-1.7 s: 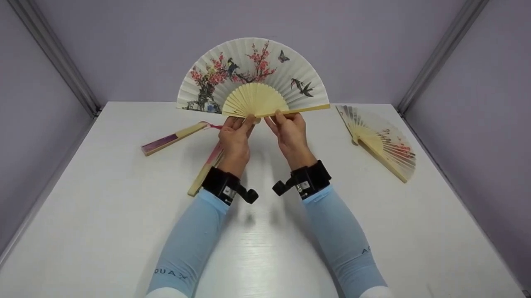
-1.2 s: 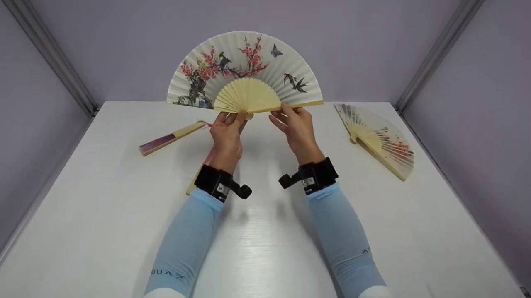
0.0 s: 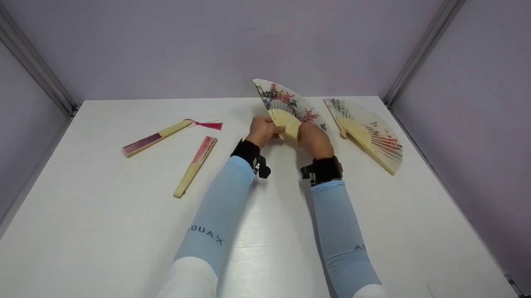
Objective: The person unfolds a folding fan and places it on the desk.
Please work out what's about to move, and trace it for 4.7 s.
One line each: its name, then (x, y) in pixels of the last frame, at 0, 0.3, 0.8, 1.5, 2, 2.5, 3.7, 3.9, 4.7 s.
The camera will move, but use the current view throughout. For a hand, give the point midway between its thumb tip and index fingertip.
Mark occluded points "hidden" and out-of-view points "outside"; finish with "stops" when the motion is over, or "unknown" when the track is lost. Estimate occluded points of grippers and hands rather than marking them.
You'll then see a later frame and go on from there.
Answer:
white folding fan with birds and blossoms: hidden (294, 116) (301, 120) (301, 123) (303, 122) (305, 123) (309, 132) stops
pink folding fan: (196, 166) (196, 166) (196, 166) (196, 166) (196, 166) (196, 166) (196, 165) (204, 164) (222, 172)
purple folding fan with red tassel: (158, 137) (158, 137) (158, 137) (158, 137) (158, 137) (158, 137) (156, 137) (149, 139) (131, 146)

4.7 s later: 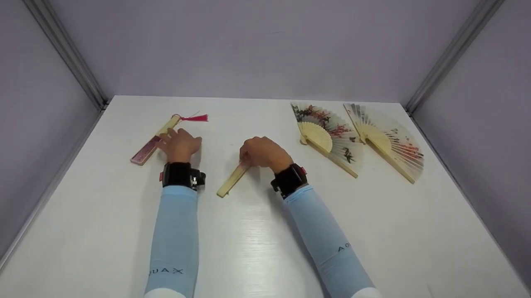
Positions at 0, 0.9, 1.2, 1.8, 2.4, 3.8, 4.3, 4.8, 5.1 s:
pink folding fan: (240, 170) (245, 166) (253, 139) (264, 116) (265, 110) (259, 84) (262, 78) (253, 78) (236, 75)
left hand: (193, 135) (247, 156) (255, 133) (267, 124) (265, 116) (229, 107) (253, 106) (245, 107) (228, 102)
right hand: (244, 161) (256, 151) (253, 122) (266, 112) (267, 117) (287, 107) (293, 106) (278, 113) (271, 126)

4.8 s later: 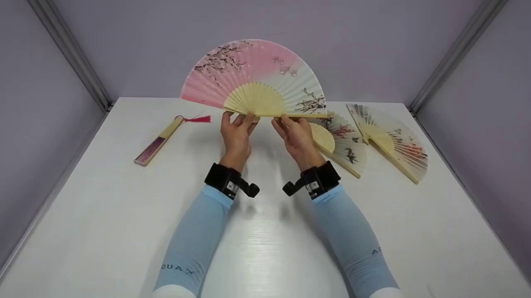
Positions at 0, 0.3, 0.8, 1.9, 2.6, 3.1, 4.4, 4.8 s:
pink folding fan: (256, 79) (239, 77) (244, 92) (261, 128) (259, 132) (260, 132) (267, 133) (267, 133)
left hand: (247, 108) (231, 103) (227, 105) (238, 129) (242, 133) (247, 137) (199, 121) (165, 141)
right hand: (280, 114) (273, 127) (277, 139) (270, 163) (268, 166) (277, 167) (239, 144) (185, 149)

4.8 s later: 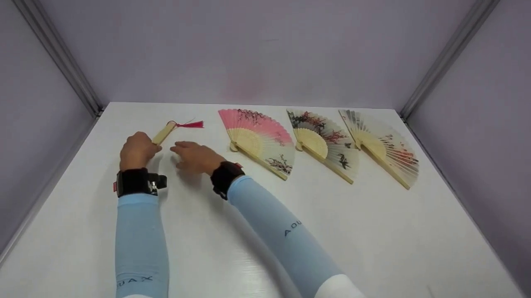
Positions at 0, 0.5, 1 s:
purple folding fan with red tassel: (153, 144) (162, 152) (170, 169)
left hand: (156, 147) (157, 161) (156, 173)
right hand: (177, 155) (172, 163) (169, 169)

